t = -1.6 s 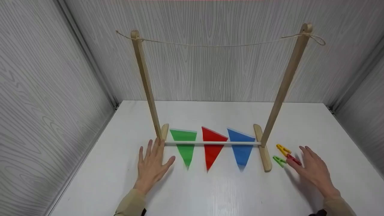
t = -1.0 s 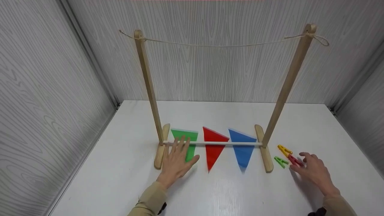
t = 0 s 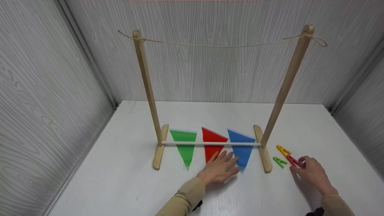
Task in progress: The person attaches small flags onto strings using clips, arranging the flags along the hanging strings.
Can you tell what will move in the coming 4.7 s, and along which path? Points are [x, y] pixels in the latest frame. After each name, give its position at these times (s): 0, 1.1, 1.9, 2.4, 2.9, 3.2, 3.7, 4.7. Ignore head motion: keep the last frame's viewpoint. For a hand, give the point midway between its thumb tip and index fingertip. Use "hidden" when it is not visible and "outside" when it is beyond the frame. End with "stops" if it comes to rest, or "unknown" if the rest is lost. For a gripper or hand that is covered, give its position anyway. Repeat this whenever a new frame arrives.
blue triangular flag: [242, 146] [242, 153] [238, 164] [236, 168] [230, 175] [229, 176] [225, 180] [232, 164]
red clothespin: [293, 161] [293, 161] [293, 161] [293, 161] [293, 161] [293, 161] [293, 161] [293, 153]
left hand: [236, 161] [236, 167] [230, 167] [228, 166] [227, 163] [226, 162] [227, 163] [224, 149]

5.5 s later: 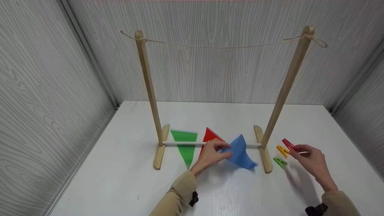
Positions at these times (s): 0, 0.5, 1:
blue triangular flag: [239, 153] [238, 143] [237, 127]
red clothespin: [289, 145] [292, 132] [293, 118]
left hand: [229, 147] [225, 135] [221, 123]
right hand: [288, 146] [292, 134] [296, 117]

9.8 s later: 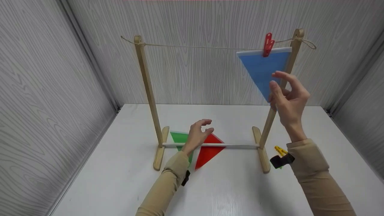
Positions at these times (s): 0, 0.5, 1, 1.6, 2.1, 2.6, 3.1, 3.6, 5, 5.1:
red triangular flag: [210, 149] [210, 149] [210, 149] [211, 149] [211, 150] [212, 153] [213, 158] stops
left hand: [210, 122] [208, 137] [206, 145] [204, 152] [203, 154] [204, 155] [205, 156] [206, 156] [206, 149] [206, 148]
right hand: [270, 77] [247, 114] [235, 135] [229, 143] [228, 146] [227, 147] [226, 149] [225, 151] [227, 145] [227, 145]

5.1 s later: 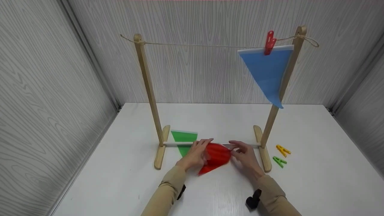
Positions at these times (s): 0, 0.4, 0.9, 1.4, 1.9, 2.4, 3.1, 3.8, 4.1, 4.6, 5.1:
red triangular flag: [216, 157] [224, 163] [226, 162] stops
right hand: [228, 144] [228, 142] [230, 139] [230, 142] [243, 144] [272, 147] [278, 156] [278, 159] [279, 160] [279, 160] [281, 157]

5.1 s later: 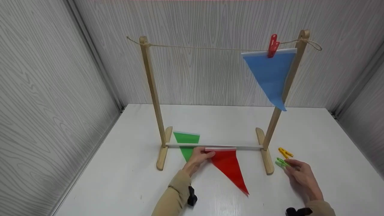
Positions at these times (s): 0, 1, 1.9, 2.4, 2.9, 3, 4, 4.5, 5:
red triangular flag: [230, 164] [230, 165] [230, 164] [227, 160] [221, 151] [221, 148] [215, 126] [212, 119] [208, 108]
green clothespin: [283, 162] [284, 158] [281, 153] [283, 147] [279, 140] [278, 138] [261, 117] [251, 101] [240, 78]
left hand: [212, 149] [212, 149] [213, 147] [211, 144] [209, 135] [209, 134] [203, 113] [200, 102] [197, 91]
right hand: [284, 160] [285, 157] [283, 150] [286, 143] [283, 137] [282, 135] [264, 112] [253, 94] [242, 71]

